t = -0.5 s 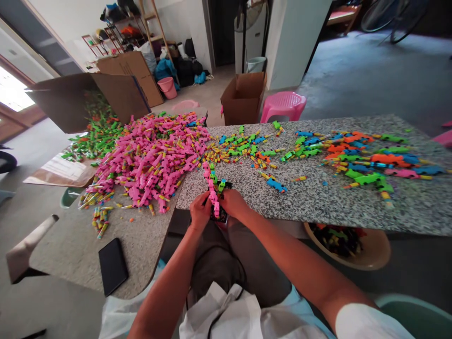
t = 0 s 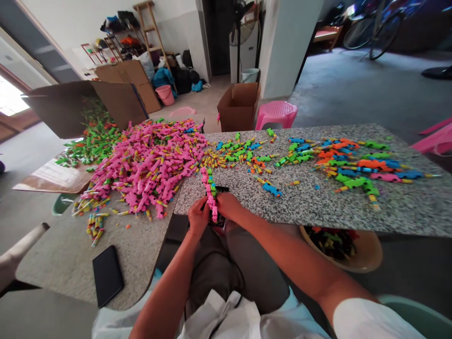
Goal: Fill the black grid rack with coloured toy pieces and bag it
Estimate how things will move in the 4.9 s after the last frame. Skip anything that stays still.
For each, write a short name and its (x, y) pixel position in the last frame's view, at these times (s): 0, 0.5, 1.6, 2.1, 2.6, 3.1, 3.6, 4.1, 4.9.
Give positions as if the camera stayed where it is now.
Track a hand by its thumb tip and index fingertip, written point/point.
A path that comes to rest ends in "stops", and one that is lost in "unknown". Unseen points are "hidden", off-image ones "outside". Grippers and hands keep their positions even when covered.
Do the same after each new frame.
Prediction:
right hand: (212, 201)/(215, 204) (214, 201)/(216, 204) (213, 202)/(214, 203) (214, 202)/(215, 204) (214, 203)/(214, 203) (276, 158)/(272, 155) (287, 160)/(284, 159) (222, 203)/(221, 203) (222, 206)/(220, 204)

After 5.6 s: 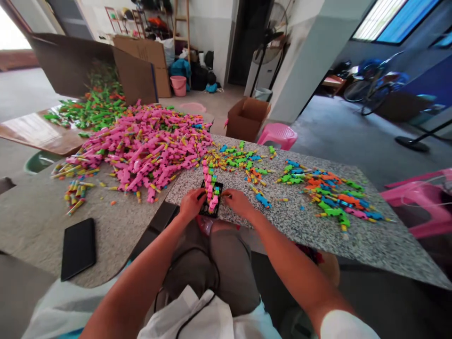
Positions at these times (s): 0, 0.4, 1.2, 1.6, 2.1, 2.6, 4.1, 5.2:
green toy piece with yellow stem: hidden hidden (236, 208) (228, 206) (227, 208) (222, 203) stops
left hand: (206, 194)/(207, 191) (206, 195)/(207, 191) (215, 210)/(213, 201) (218, 209)/(215, 200) (217, 210)/(215, 201) (217, 209)/(215, 201) (216, 209)/(213, 201) (185, 188)/(185, 185)
right hand: (226, 194)/(222, 193) (273, 175)/(270, 172) (223, 210)/(221, 208) (219, 210)/(220, 211) (218, 212)/(217, 217) (216, 211)/(216, 213) (215, 212)/(214, 210) (262, 180)/(261, 185)

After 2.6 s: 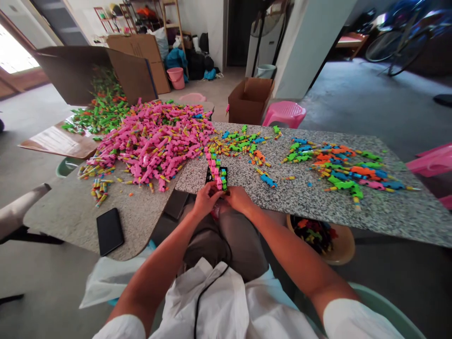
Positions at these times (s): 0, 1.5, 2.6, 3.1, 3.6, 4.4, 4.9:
orange toy piece: (259, 155) (259, 155) (263, 160) (234, 191) (230, 203) (219, 201) (226, 207)
blue toy piece with yellow stem: (267, 179) (267, 179) (267, 179) (267, 179) (260, 179) (248, 178) (253, 178)
left hand: (222, 192)/(219, 185) (221, 192)/(218, 185) (189, 175)/(190, 173) (240, 195)/(236, 180) (237, 209)/(236, 193) (225, 206)/(225, 191) (230, 211)/(233, 196)
right hand: (222, 194)/(223, 197) (221, 196)/(221, 194) (265, 161)/(265, 166) (246, 194)/(240, 194) (258, 169)/(260, 170) (259, 179)/(261, 178) (263, 182)/(264, 183)

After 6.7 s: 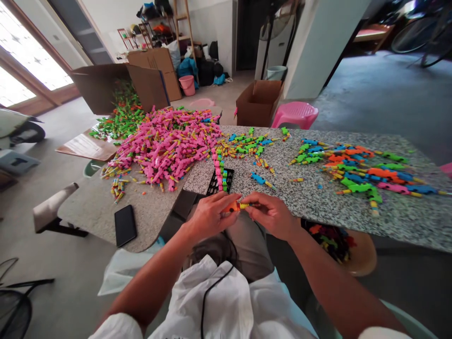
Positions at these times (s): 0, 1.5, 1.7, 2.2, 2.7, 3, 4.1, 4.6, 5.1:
orange toy piece: (233, 206) (239, 149) (232, 153) (227, 155) (234, 152) stops
left hand: (236, 213)/(241, 196) (210, 187)/(211, 181) (212, 187)/(214, 180) (212, 187)/(214, 180) (211, 188)/(212, 182) (217, 187)/(217, 181) (219, 186)/(218, 179) stops
right hand: (246, 208)/(240, 204) (230, 163)/(231, 167) (224, 164)/(225, 168) (223, 165)/(223, 167) (246, 158)/(242, 159) (364, 159)/(362, 161) (352, 172)/(368, 178) unknown

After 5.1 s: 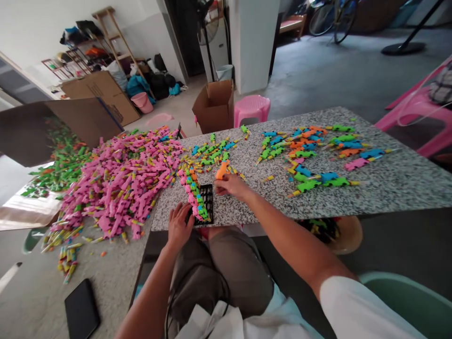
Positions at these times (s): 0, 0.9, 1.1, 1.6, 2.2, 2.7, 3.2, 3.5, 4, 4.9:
orange toy piece with yellow stem: (222, 171) (200, 183) (200, 184) (199, 184) (199, 183) (197, 181) stops
orange toy piece with yellow stem: hidden hidden hidden hidden hidden hidden hidden (256, 155) (220, 179) (200, 192)
right hand: (215, 183)/(216, 182) (200, 191)/(203, 191) (200, 192)/(202, 192) (200, 194)/(202, 195) (199, 194)/(202, 194) (284, 141)/(281, 144) (283, 147)/(283, 148) (255, 170)/(259, 163) (212, 195)/(214, 193) (205, 200)/(204, 201)

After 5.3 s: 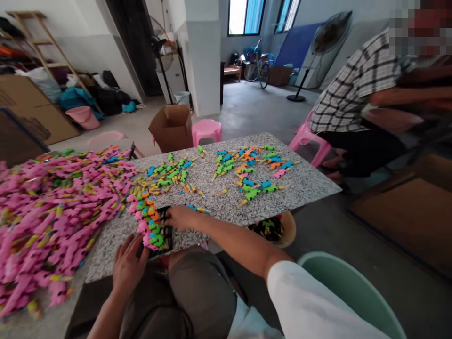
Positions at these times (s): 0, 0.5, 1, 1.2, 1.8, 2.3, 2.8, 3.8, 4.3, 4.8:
black grid rack: (161, 230) (161, 230) (161, 230) (161, 230) (161, 230) (161, 230) (163, 231) (156, 240) stops
blue toy piece with yellow stem: (191, 207) (191, 207) (191, 207) (191, 207) (191, 207) (191, 207) (191, 207) (190, 210) (184, 221) (184, 221)
orange toy piece with yellow stem: hidden hidden (228, 152) (201, 184) (169, 222) (174, 218) (167, 227) (151, 243) stops
left hand: (147, 245)/(146, 233) (146, 249)/(144, 238) (149, 245)/(148, 235) (149, 245)/(149, 234) (149, 245)/(149, 233) (149, 246)/(148, 233) (149, 245)/(148, 233) (141, 255)/(143, 241) (138, 257)/(142, 244) (138, 262)/(143, 244)
right hand: (167, 220)/(172, 220) (237, 157)/(243, 158) (229, 164)/(232, 168) (194, 202)/(197, 205) (167, 236)/(166, 235) (168, 235)/(169, 236) (167, 238)/(166, 236) (202, 212)/(204, 210) (212, 173)/(219, 174) (221, 180)/(225, 179)

